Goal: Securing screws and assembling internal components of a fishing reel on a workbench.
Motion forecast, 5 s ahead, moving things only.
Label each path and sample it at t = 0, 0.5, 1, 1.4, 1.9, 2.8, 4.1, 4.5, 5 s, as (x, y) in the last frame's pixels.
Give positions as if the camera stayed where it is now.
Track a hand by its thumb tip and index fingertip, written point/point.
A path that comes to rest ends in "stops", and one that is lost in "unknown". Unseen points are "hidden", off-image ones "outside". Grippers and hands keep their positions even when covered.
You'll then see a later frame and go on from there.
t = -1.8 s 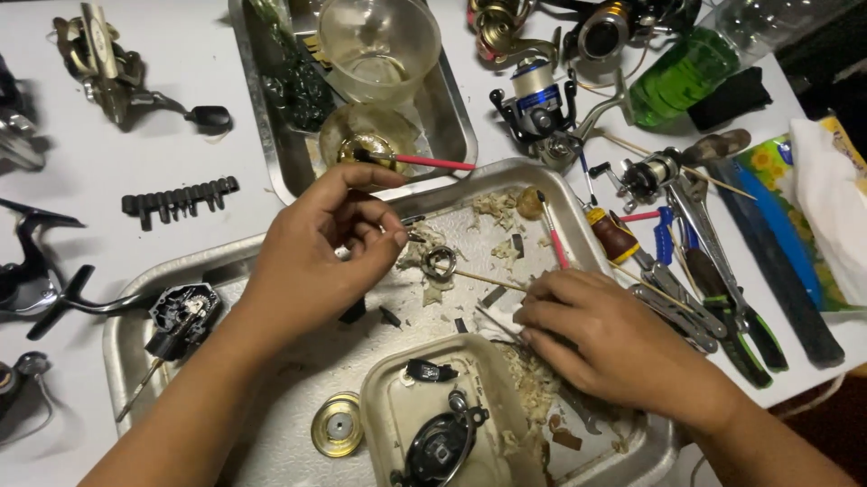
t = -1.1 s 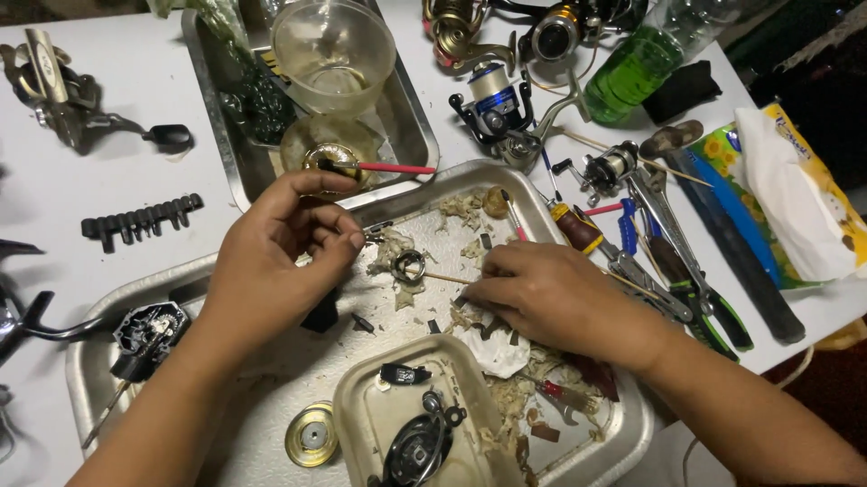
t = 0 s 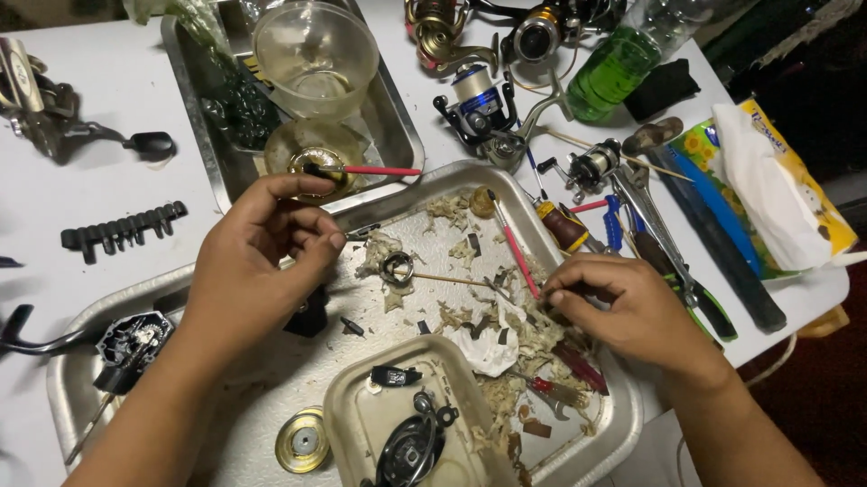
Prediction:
crumpled white tissue: (485, 350) (485, 350) (485, 350) (485, 350) (485, 350) (485, 350) (500, 360) (518, 307) (513, 298)
small metal reel pin: (354, 237) (355, 237) (357, 240) (356, 234) (354, 233) (359, 237) (312, 210) (305, 199) (301, 196)
small grey sandpaper scrap: (545, 303) (542, 283) (536, 277) (480, 237) (470, 246) hidden hidden hidden hidden
left hand: (335, 242)/(330, 189) (333, 241)/(328, 188) (336, 244)/(334, 194) (337, 240)/(331, 191) (335, 240)/(326, 191) (343, 238)/(335, 191) (301, 210)/(287, 168) (291, 201)/(273, 158) (290, 201)/(269, 160)
right hand: (554, 297)/(542, 301) (552, 298)/(538, 274) (538, 277)/(532, 280) (491, 236)/(465, 221) (479, 258)/(454, 219) (554, 380)/(552, 369) (515, 354)/(486, 332) (549, 323)/(550, 311) (500, 389)/(474, 312)

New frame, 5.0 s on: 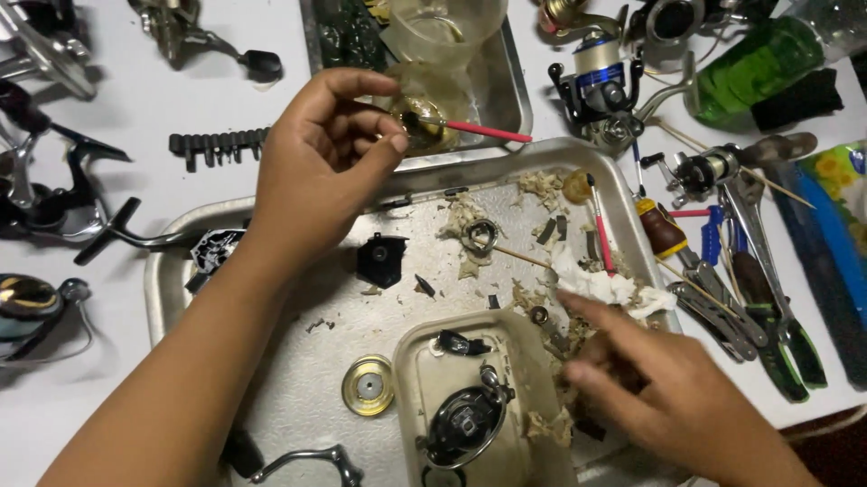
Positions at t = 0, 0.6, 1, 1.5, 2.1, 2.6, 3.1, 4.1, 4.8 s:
crumpled white tissue: (610, 289) (643, 255) stops
small metal reel pin: (416, 138) (414, 148) (418, 151) (420, 150) (468, 188) (473, 183) (486, 200) (484, 207) (483, 193)
small dark sandpaper strip: hidden (498, 309) (498, 309) (499, 316) (533, 227) (501, 167) (488, 188) hidden (479, 201)
left hand: (404, 141)/(393, 93) (401, 141)/(388, 99) (402, 147)/(392, 103) (407, 151)/(399, 104) (451, 189)/(439, 138) (449, 193)/(467, 160) (480, 207)/(493, 168) (470, 208)/(468, 166) (463, 196)/(457, 161)
right hand: (570, 380)/(553, 295) (545, 386)/(520, 349) (522, 309)/(527, 308) (502, 310)/(515, 301) (547, 231)/(530, 212) (522, 174)/(507, 160) (494, 203)/(491, 170) (493, 207)/(488, 200) (498, 195)/(499, 176)

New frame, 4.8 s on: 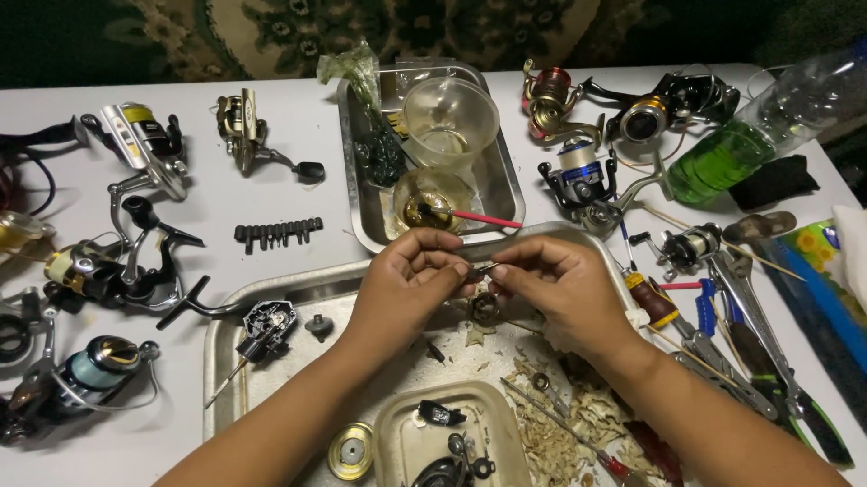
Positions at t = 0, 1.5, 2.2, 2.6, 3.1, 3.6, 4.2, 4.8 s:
small metal reel pin: (481, 271) (478, 288) (480, 288) hidden hidden hidden hidden hidden
left hand: (465, 272)/(460, 245) (474, 279)/(476, 276) (472, 277)/(478, 283) (470, 274)/(474, 285) (473, 280)/(475, 291) (469, 277)/(475, 288) (470, 272)/(474, 282) (474, 277)/(475, 273)
right hand: (492, 272)/(493, 256) (479, 288)/(477, 291) (483, 286)/(484, 294) (474, 297)/(477, 304) (476, 301)/(478, 310) (474, 300)/(478, 310) (480, 293)/(483, 299) (480, 282)/(481, 292)

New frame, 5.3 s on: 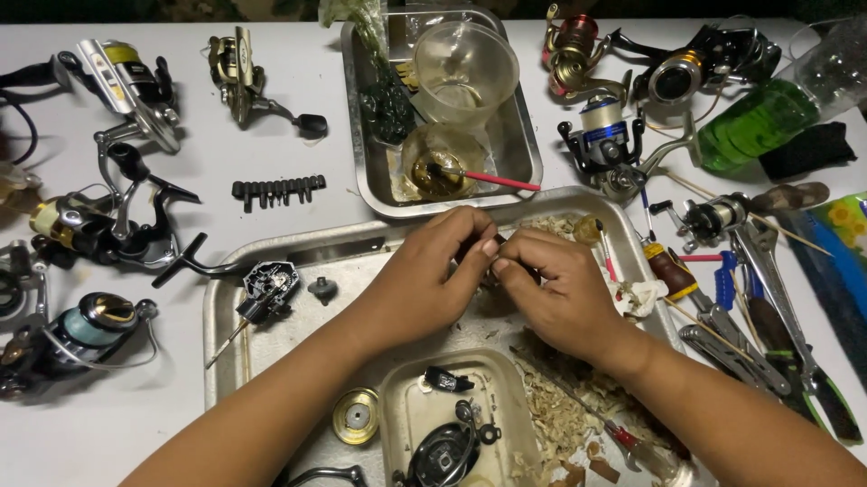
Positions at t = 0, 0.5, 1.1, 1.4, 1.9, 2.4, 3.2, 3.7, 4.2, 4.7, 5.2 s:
small dark sandpaper strip: (499, 239) (501, 239) (498, 230) (496, 229) (496, 236) (497, 236) (496, 228) (492, 211) (500, 227) stops
left hand: (488, 243)/(495, 245) (490, 243)/(491, 253) (488, 237)/(491, 250) (486, 239)/(489, 252) (488, 242)/(489, 252) (487, 241)/(490, 252) (484, 237)/(487, 251) (485, 222)/(486, 218) (488, 242)/(492, 234) (487, 239)/(490, 230) (489, 233)/(496, 241)
right hand: (494, 252)/(500, 280) (496, 249)/(502, 278) (493, 251)/(498, 277) (490, 253)/(492, 279) (496, 250)/(498, 276) (497, 246)/(498, 274) (495, 254)/(498, 280) (511, 237)/(507, 263) (504, 241)/(507, 266) (500, 242)/(501, 267) (504, 246)/(505, 276)

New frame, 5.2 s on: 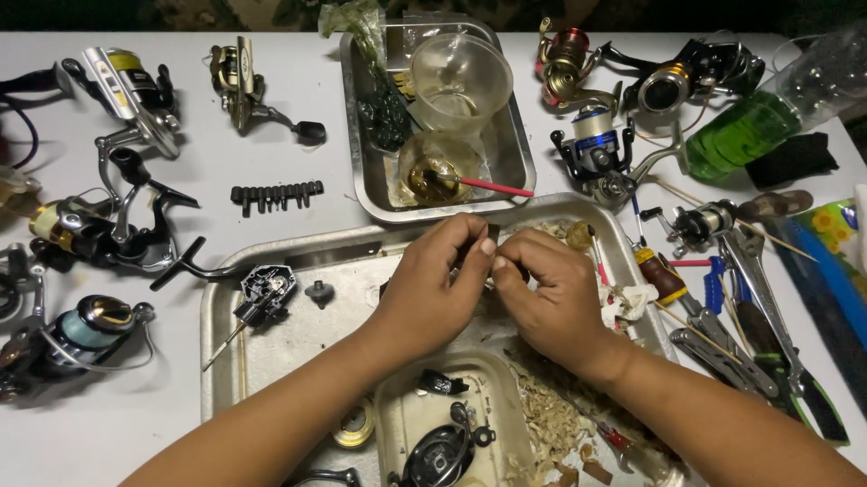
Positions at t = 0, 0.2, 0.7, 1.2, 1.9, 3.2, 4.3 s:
small dark sandpaper strip: (493, 233) (491, 229) (487, 231) (491, 226) (492, 228) (452, 201) (495, 241)
left hand: (483, 238)/(490, 246) (482, 240)/(489, 246) (483, 244)/(485, 241) (481, 233)/(479, 226) (483, 240)/(484, 229) (454, 215)/(468, 222) (489, 241)/(491, 239)
right hand: (498, 250)/(499, 280) (496, 250)/(497, 277) (491, 244)/(493, 272) (497, 232)/(496, 257) (491, 241)/(492, 269) (488, 247)/(490, 273) (494, 250)/(495, 276)

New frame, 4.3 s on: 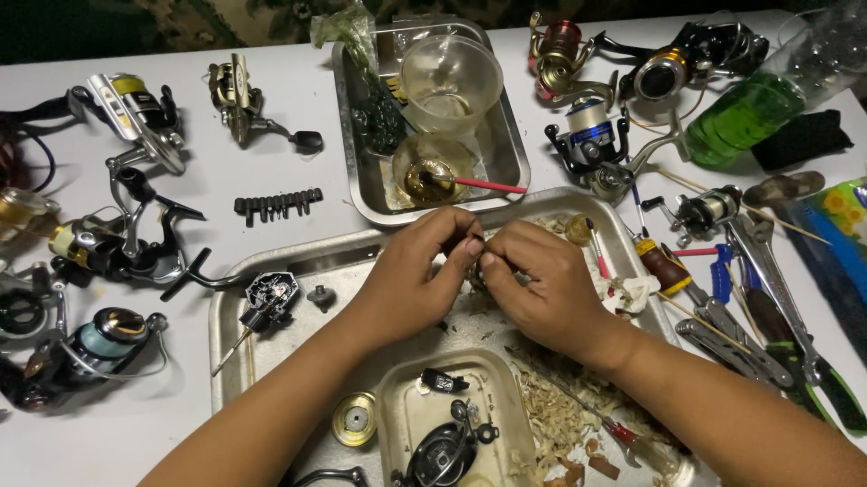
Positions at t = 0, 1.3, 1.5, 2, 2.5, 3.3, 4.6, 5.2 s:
small dark sandpaper strip: (482, 238) (484, 241) (483, 237) (479, 228) (478, 231) (476, 220) (472, 215) (484, 231)
left hand: (476, 239)/(480, 236) (483, 252)/(485, 252) (481, 250)/(483, 257) (476, 242)/(480, 256) (478, 235)/(474, 243) (473, 227)/(477, 239) (469, 228)/(467, 233) (475, 241)/(479, 226)
right hand: (483, 247)/(486, 273) (488, 255)/(499, 281) (484, 256)/(495, 282) (484, 254)/(493, 280) (500, 236)/(502, 264) (471, 252)/(471, 274) (483, 238)/(486, 266) (480, 241)/(480, 264)

